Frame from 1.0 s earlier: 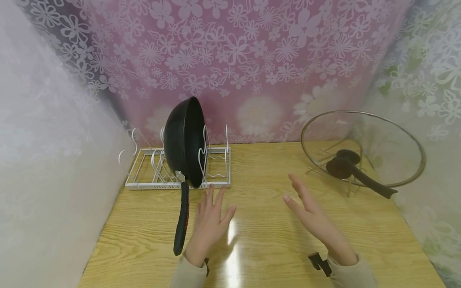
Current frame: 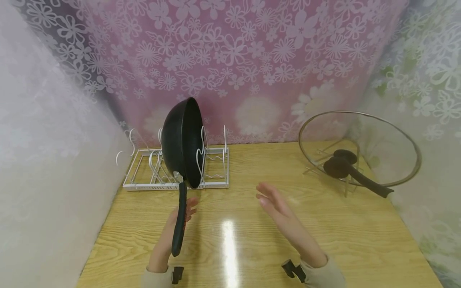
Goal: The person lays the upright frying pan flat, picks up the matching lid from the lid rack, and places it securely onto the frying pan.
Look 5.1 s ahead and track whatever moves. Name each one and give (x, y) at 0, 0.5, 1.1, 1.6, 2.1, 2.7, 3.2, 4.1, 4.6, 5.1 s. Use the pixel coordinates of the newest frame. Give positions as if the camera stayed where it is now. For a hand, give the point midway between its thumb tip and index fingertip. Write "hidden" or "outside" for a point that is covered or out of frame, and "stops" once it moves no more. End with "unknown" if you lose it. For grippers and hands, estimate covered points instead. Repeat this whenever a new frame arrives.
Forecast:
right hand: (265, 191) (249, 190) (223, 196) (205, 211) (194, 217) (185, 218) (181, 216) (182, 223) stops

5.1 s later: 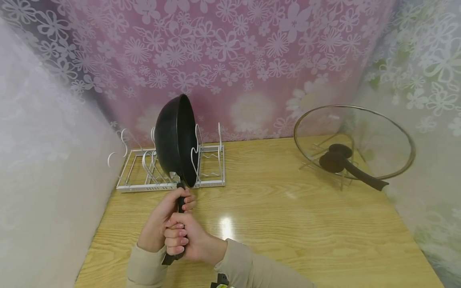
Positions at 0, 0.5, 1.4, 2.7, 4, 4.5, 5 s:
black frying pan: (177, 141) (175, 137) (167, 127) (159, 114) (167, 110) (172, 113) (177, 115)
left hand: (192, 195) (193, 194) (193, 196) (192, 206) (198, 205) (201, 206) (204, 205)
right hand: (180, 226) (182, 228) (181, 238) (178, 259) (182, 263) stops

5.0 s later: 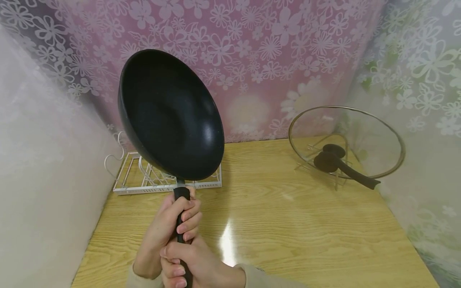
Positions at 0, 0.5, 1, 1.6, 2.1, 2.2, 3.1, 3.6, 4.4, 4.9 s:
black frying pan: (171, 116) (173, 118) (181, 122) (194, 125) (201, 125) (200, 124) (196, 124) (194, 126) (195, 127) (202, 126)
left hand: (198, 203) (200, 199) (202, 193) (202, 187) (204, 185) (204, 185) (200, 186) (197, 186) (197, 189) (199, 191)
right hand: (177, 258) (179, 256) (176, 250) (177, 243) (180, 243) (183, 244) (190, 253) (240, 187) (262, 117) (263, 115)

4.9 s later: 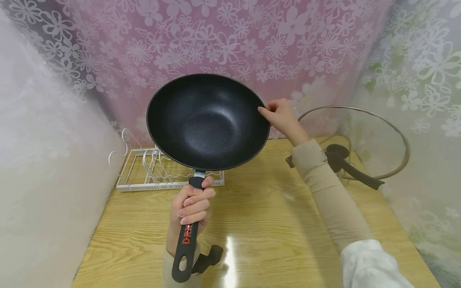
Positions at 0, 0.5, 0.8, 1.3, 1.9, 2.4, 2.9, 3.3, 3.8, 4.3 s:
black frying pan: (209, 124) (212, 126) (216, 125) (224, 126) (236, 129) (240, 133) (245, 140) (252, 147) (260, 158) (268, 171)
left hand: (207, 188) (204, 189) (204, 188) (202, 189) (201, 192) (200, 193) (201, 200) (204, 204) (204, 210) (209, 214)
right hand: (268, 114) (277, 115) (282, 116) (294, 121) (310, 136) (316, 144) (321, 157) (328, 168) (332, 188) (337, 207)

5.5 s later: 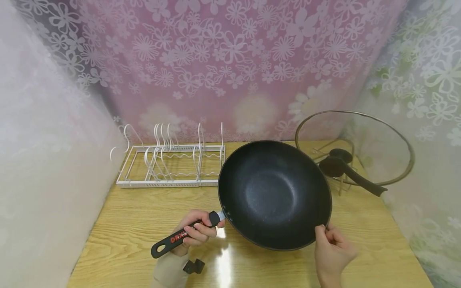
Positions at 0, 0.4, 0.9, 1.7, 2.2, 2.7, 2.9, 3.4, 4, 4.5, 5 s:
black frying pan: (274, 195) (271, 198) (270, 201) (269, 203) (269, 202) (268, 203) stops
left hand: (220, 224) (220, 225) (222, 226) (222, 227) (220, 223) (220, 222) (219, 220) (218, 218) (217, 218) (220, 223) (225, 247)
right hand: (328, 234) (323, 229) (321, 222) (320, 224) (317, 225) (318, 227) (317, 228) (314, 230) (313, 232) (317, 231) (328, 226)

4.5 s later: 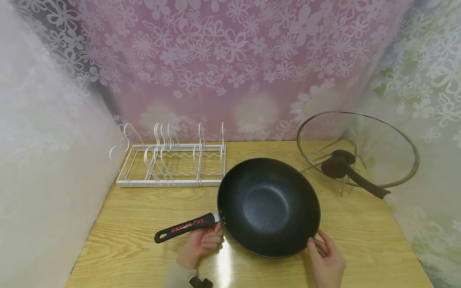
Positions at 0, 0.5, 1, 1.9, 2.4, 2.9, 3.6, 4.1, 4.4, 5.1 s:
left hand: (220, 225) (225, 249) (226, 247) (241, 202) (256, 181) (275, 163) (300, 164) (315, 167) (321, 169) (327, 171)
right hand: (318, 233) (330, 228) (348, 218) (381, 186) (372, 171) (359, 169) (354, 170) (356, 169) (355, 172) (353, 179)

